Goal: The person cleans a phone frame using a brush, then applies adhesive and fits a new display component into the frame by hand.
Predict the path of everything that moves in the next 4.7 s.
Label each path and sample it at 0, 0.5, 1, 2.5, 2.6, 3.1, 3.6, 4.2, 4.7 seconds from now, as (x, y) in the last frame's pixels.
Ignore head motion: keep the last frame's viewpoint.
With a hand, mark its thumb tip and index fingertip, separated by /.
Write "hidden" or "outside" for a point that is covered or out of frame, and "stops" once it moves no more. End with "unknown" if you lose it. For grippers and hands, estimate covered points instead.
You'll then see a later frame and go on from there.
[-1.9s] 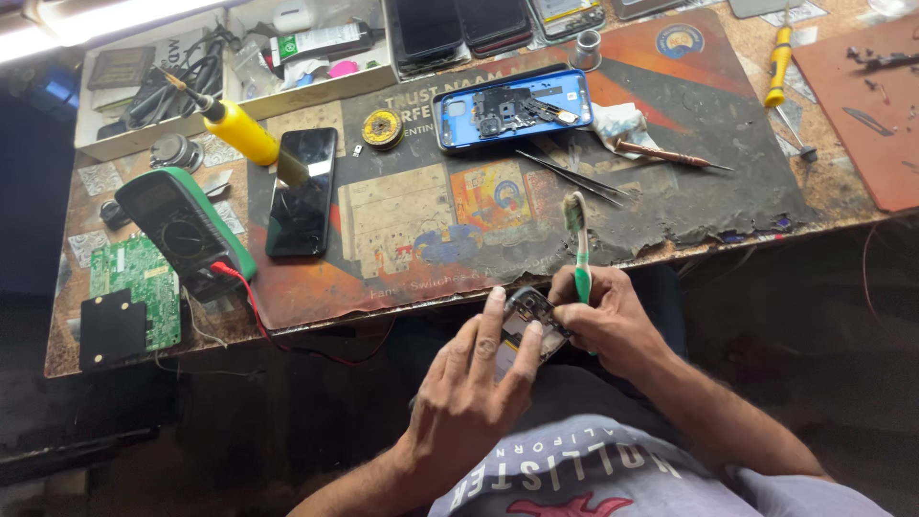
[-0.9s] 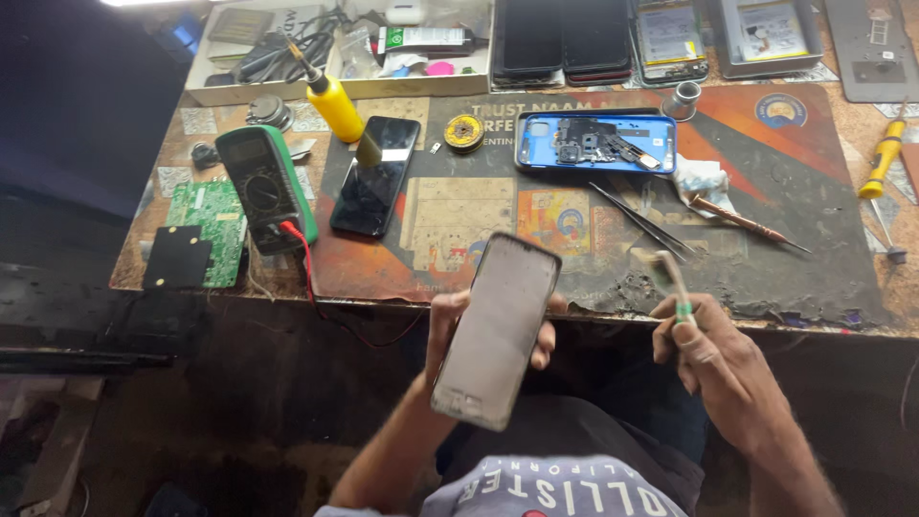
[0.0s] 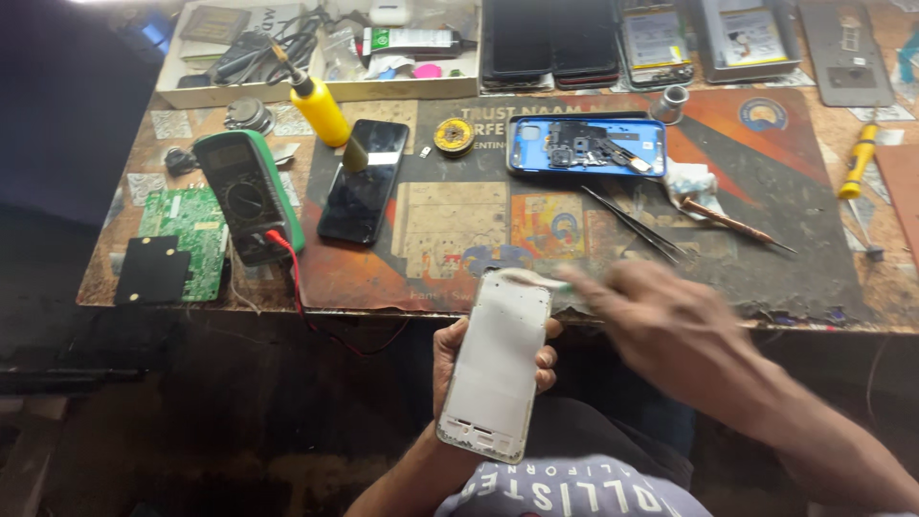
phone frame with silver plate: (495, 365) (507, 390) (505, 379) (454, 304) (440, 316) (413, 325) (411, 329) (462, 309) (476, 253)
green and white toothbrush: (572, 290) (628, 241) (648, 270) (836, 133) (760, 177) stops
small metal scalpel blade: outside outside outside outside outside hidden hidden hidden (656, 244)
left hand: (468, 316)/(529, 297) (474, 341)/(555, 333) (467, 357)/(556, 365) (408, 262)/(482, 244) (400, 269)/(463, 251) (371, 282)/(438, 268) (369, 305)/(437, 284) (435, 276)/(466, 239) (459, 260)/(428, 216)
right hand: (617, 307)/(570, 261) (642, 275)/(639, 235) (659, 283)/(646, 258) (829, 147)/(855, 125) (877, 147)/(882, 129) outside outside outside (635, 267)/(636, 259)

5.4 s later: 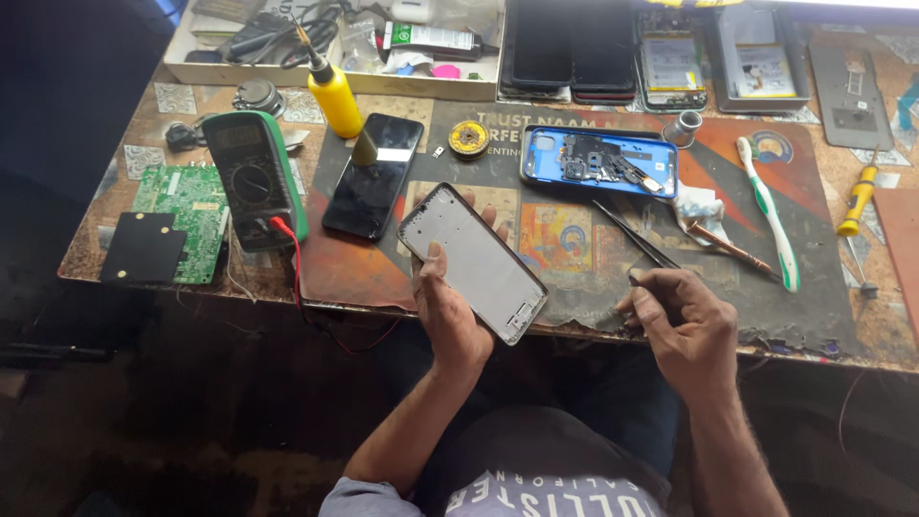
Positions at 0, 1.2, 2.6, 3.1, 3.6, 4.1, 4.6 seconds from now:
phone frame with silver plate: (472, 263) (531, 292) (525, 305) (531, 300) (538, 309) (538, 281) (539, 276)
small metal scalpel blade: (635, 280) hidden hidden hidden hidden hidden (643, 239)
left hand: (436, 250)/(442, 202) (460, 301)/(449, 289) (455, 340)/(455, 330) (458, 327)/(465, 316) (467, 322)/(465, 319) (475, 267)/(451, 223) (570, 339)/(531, 264)
right hand: (640, 290)/(637, 280) (626, 311)/(624, 299) (604, 326)/(592, 318) (605, 326)/(595, 317) (622, 315)/(618, 308) (605, 267)/(607, 252) (646, 253)/(648, 234)

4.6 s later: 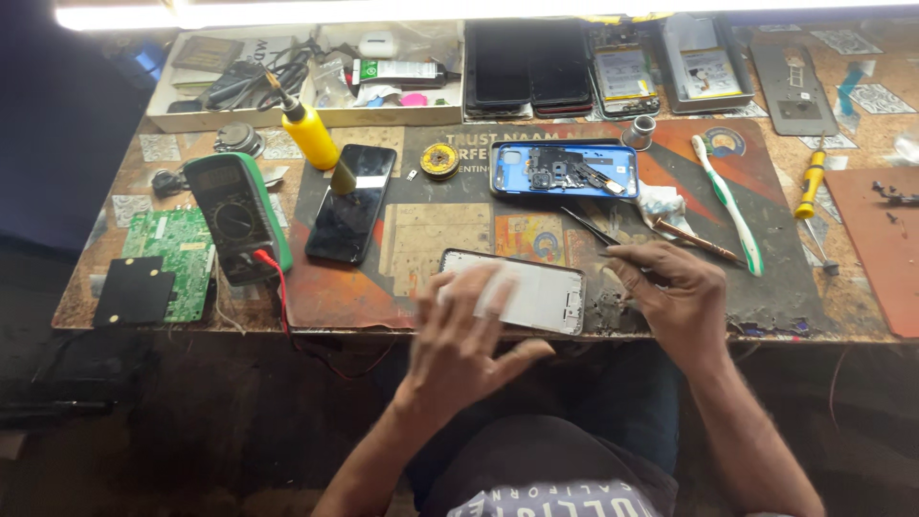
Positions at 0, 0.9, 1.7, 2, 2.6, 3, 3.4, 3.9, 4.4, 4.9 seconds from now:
small metal scalpel blade: (609, 251) (582, 267) (582, 264) (582, 264) (570, 262) (545, 260) (556, 259) (535, 256) (546, 260) (557, 263)
left hand: (547, 351)/(506, 280) (562, 333)/(537, 270) (559, 331)/(534, 274) (561, 330)/(535, 271) (561, 329)/(534, 275) (559, 330)/(536, 270) (556, 330)/(532, 272) stops
right hand: (614, 264)/(614, 247) (587, 274)/(588, 261) (591, 273)/(596, 260) (588, 274)/(598, 261) (576, 269)/(583, 256) (555, 266)/(557, 251) (564, 268)/(564, 251) (546, 264)/(545, 244) (563, 268)/(561, 251) (575, 277)/(564, 260)

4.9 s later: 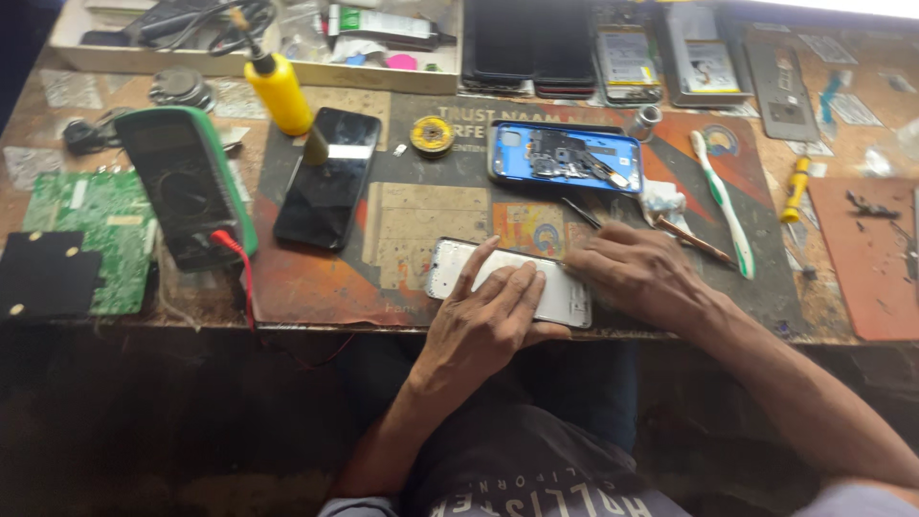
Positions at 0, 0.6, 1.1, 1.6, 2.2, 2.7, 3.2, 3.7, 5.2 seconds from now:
small metal scalpel blade: (561, 263) (572, 262) (563, 260) (560, 259) (544, 256) (545, 255) hidden hidden hidden
left hand: (564, 333)/(536, 275) (568, 333)/(540, 275) (566, 332)/(539, 274) (567, 332)/(539, 274) (561, 328)/(537, 269) (560, 329)/(535, 278) (540, 315)/(536, 280) (539, 317)/(535, 279) (565, 323)/(538, 279)
right hand: (580, 278)/(571, 260) (586, 277)/(582, 253) (584, 273)/(576, 253) (584, 275)/(570, 253) (568, 269)/(558, 252) (563, 266)/(554, 250) (546, 260)/(544, 253) (544, 267)/(547, 255) (531, 262)/(527, 242)

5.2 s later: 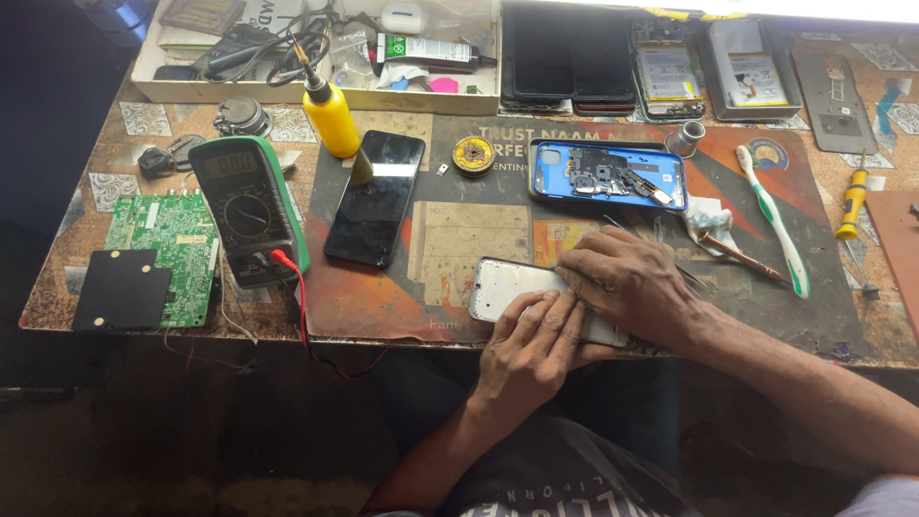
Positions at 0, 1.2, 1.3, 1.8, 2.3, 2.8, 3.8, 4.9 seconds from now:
right hand: (570, 282)/(567, 262) (574, 281)/(571, 270) (578, 283)/(571, 270) (572, 280)/(574, 267) (558, 276)/(560, 260) (564, 280)/(561, 260) (547, 277)/(545, 257) (531, 270)/(535, 254)

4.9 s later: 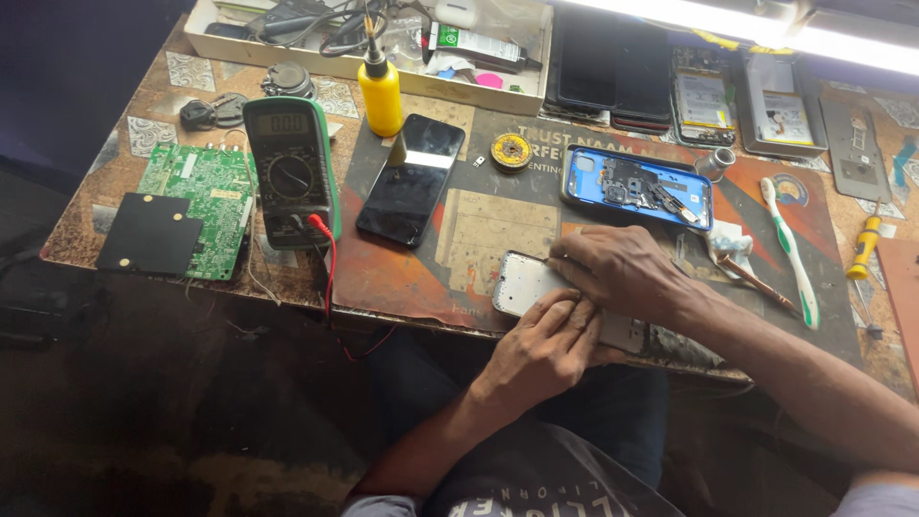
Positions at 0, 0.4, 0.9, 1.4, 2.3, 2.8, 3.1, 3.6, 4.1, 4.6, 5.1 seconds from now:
phone frame with silver plate: (570, 302) (573, 301) (574, 302) (573, 301) (573, 303) (571, 306) (573, 306) (577, 313) (574, 315) (592, 313) (595, 299)
left hand: (612, 349)/(594, 307) (590, 342)/(596, 307) (594, 341)/(596, 307) (593, 345)/(596, 311) (615, 355)/(597, 313) (617, 358)/(595, 310) (617, 361)/(598, 311) (606, 361)/(596, 326) (607, 365)/(593, 327) (552, 343)/(539, 261) (551, 317)/(531, 265)
right hand: (559, 271)/(564, 256) (559, 268)/(564, 253) (551, 265)/(556, 252) (539, 261)/(548, 249) (538, 262)/(549, 252) (600, 283)/(615, 277) (653, 299)/(668, 295) (564, 288)/(551, 267) (734, 329)/(738, 313) (691, 309)/(683, 280) (637, 282)/(630, 270)

